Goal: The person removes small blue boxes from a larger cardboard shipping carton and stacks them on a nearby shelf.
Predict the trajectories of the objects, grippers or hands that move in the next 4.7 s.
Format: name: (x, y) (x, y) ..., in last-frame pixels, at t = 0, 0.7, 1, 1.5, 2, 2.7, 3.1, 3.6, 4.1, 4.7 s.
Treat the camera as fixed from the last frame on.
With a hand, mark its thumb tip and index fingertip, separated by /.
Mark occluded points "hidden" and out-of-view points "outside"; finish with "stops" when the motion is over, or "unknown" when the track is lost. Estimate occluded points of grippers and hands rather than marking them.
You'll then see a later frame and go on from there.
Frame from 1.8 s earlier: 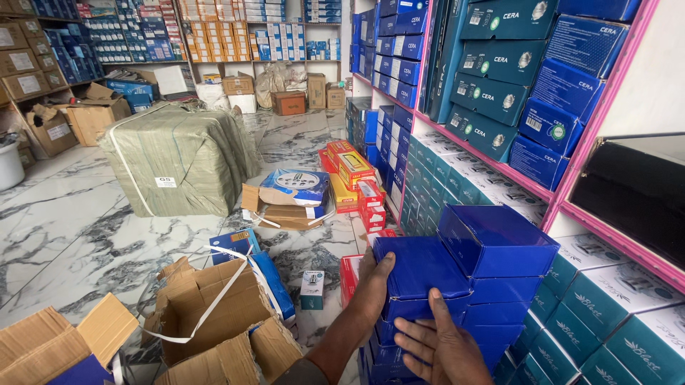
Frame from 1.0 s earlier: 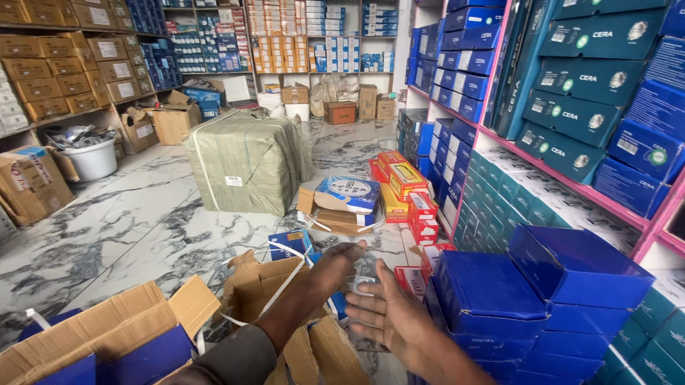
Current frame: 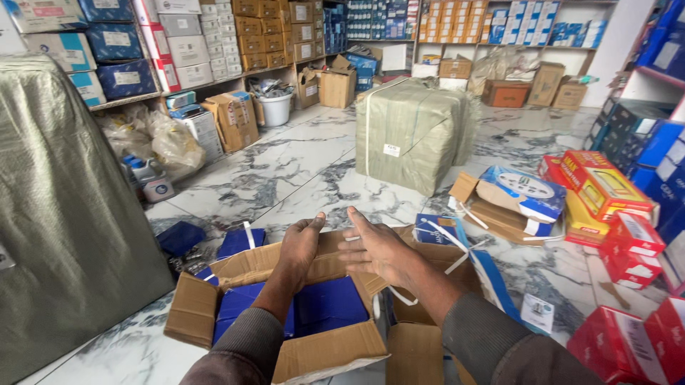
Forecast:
pair of small blue boxes: (248, 310) (248, 310) (267, 320) (276, 321) (276, 319) (325, 304) (328, 302) (325, 287) (320, 286) (325, 292)
left hand: (328, 214)/(326, 224) (275, 257)/(279, 266) (258, 279)/(247, 278) (278, 286)/(249, 283) (282, 286)/(244, 291) (326, 286)/(302, 293) (313, 265)/(301, 284) (305, 258)/(302, 290) (295, 233)/(305, 278) (311, 249)/(296, 274)
right hand: (348, 204)/(346, 235) (287, 257)/(294, 272) (281, 282)/(290, 282) (286, 307)/(300, 310) (291, 301)/(296, 307) (342, 288)/(351, 281) (339, 285)/(350, 279) (321, 269)/(323, 247) (314, 281)/(312, 246) (343, 257)/(353, 263)

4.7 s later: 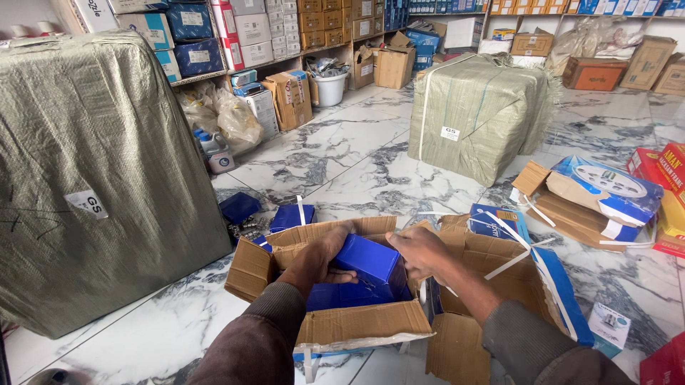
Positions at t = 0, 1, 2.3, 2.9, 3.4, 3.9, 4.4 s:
pair of small blue boxes: (370, 267) (366, 263) (507, 195) outside outside outside outside
left hand: (358, 226)/(341, 249) (353, 227)/(341, 262) (494, 172)/(487, 192) outside outside outside outside
right hand: (391, 236)/(400, 244) (386, 241)/(386, 261) (561, 176)/(552, 186) outside outside unknown

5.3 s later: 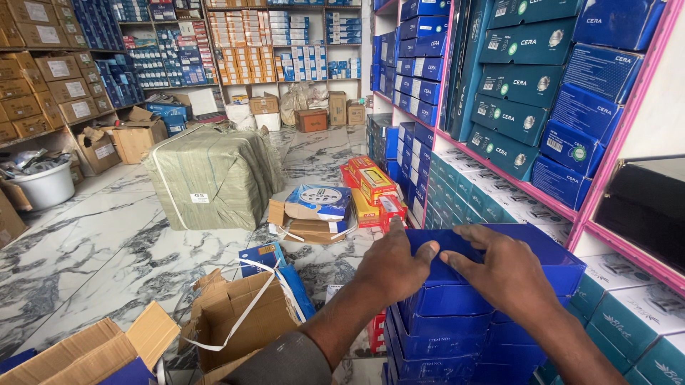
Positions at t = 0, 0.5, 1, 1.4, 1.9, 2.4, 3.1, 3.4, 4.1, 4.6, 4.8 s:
pair of small blue boxes: (449, 262) (437, 283) stops
torn empty carton with white strap: (244, 324) (244, 324) (244, 324) (244, 324) (244, 324) (244, 324) (242, 342) (238, 339) (238, 302) (240, 301) (234, 304)
left hand: (436, 243)/(393, 219) (381, 235)/(354, 215) (269, 240)/(247, 226) (199, 270)/(180, 258) (140, 296)/(122, 291) (186, 301)/(179, 289) (240, 380)/(236, 378) outside outside/(230, 344) (247, 359)/(252, 339) (248, 352)/(253, 340)
right hand: (444, 257)/(456, 227) (389, 244)/(396, 215) (289, 251)/(299, 219) (208, 279)/(217, 243) (131, 308)/(133, 282) (179, 316)/(182, 288) outside outside (236, 373)/(238, 359) (250, 342)/(265, 343) (250, 342)/(261, 345)

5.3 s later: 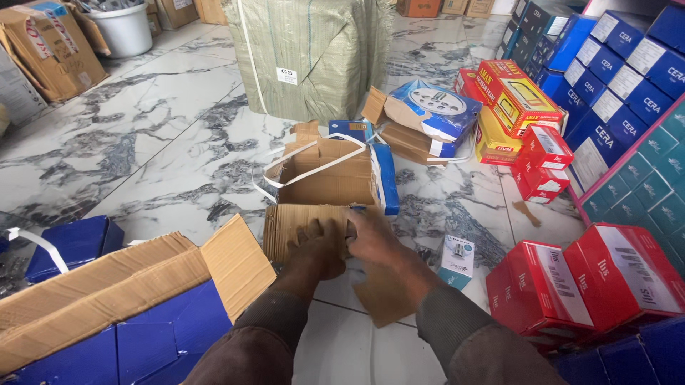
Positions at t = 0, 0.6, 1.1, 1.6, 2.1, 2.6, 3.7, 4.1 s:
large open cardboard carton: (123, 326) (123, 326) (123, 326) (123, 326) (123, 326) (123, 326) (95, 365) (105, 367)
left hand: (342, 265)/(328, 222) (410, 318)/(396, 277) outside/(389, 377) outside (322, 355)/(325, 336) (361, 353)/(368, 320) (242, 340)/(230, 312) (270, 384)/(266, 339)
right hand: (343, 240)/(340, 211) (426, 307)/(427, 276) (428, 384)/(416, 346) outside/(400, 377) (349, 362)/(338, 327) (372, 346)/(361, 319) (230, 333)/(221, 311) (235, 324)/(214, 302)

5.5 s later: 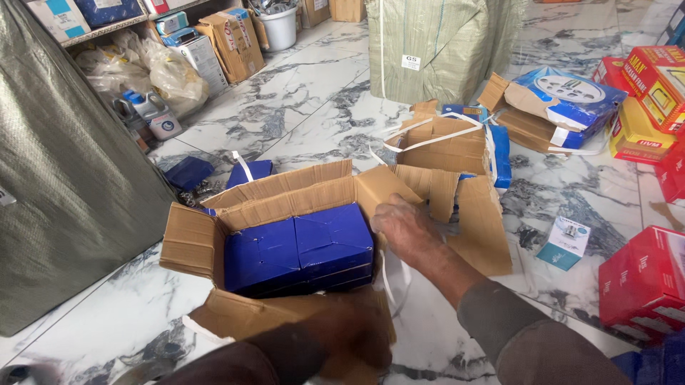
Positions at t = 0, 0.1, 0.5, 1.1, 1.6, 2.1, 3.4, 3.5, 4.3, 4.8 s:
left hand: (376, 329)/(373, 318) (393, 363)/(383, 337) (395, 278)/(400, 269) (365, 337)/(362, 331) (383, 293)/(366, 286) (364, 276)/(362, 274) (349, 333)/(348, 330) (346, 354)/(349, 316) (325, 329)/(328, 302) (326, 322)/(325, 305)
right hand: (391, 228)/(385, 239) (392, 228)/(385, 239) (378, 247)/(370, 252) (351, 253)/(366, 267) (355, 257)/(373, 267) (357, 237)/(367, 250) (374, 359)/(353, 323) (366, 369)/(342, 312) (354, 353)/(342, 300) (346, 316)/(337, 295)

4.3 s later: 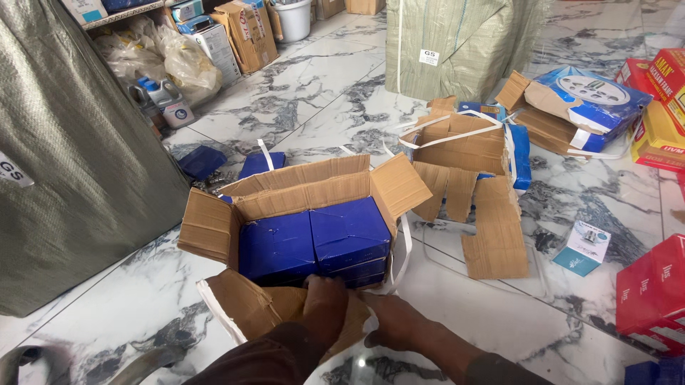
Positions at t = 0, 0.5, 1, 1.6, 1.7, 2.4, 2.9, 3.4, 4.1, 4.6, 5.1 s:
small blue box: (349, 233) (349, 233) (349, 233) (354, 229) (355, 229) (357, 254) (381, 282) (482, 301) (518, 338) (501, 381) (497, 380)
left hand: (336, 322)/(339, 295) (338, 315)/(337, 298) (357, 271)/(356, 273) (381, 230)/(352, 198) (383, 231)/(351, 202) (383, 238)/(360, 210) (403, 284)/(398, 248) (462, 317)/(452, 279) (493, 363)/(481, 312) outside/(475, 339) (475, 367)/(463, 328)
right hand: (366, 347)/(355, 294) (361, 309)/(352, 289) (366, 272)/(361, 282) (371, 239)/(363, 262) (370, 239)/(364, 262) (372, 258)/(369, 262) (403, 291)/(410, 274) (480, 323)/(495, 286) (520, 373)/(530, 321) outside/(510, 328) (497, 367)/(496, 341)

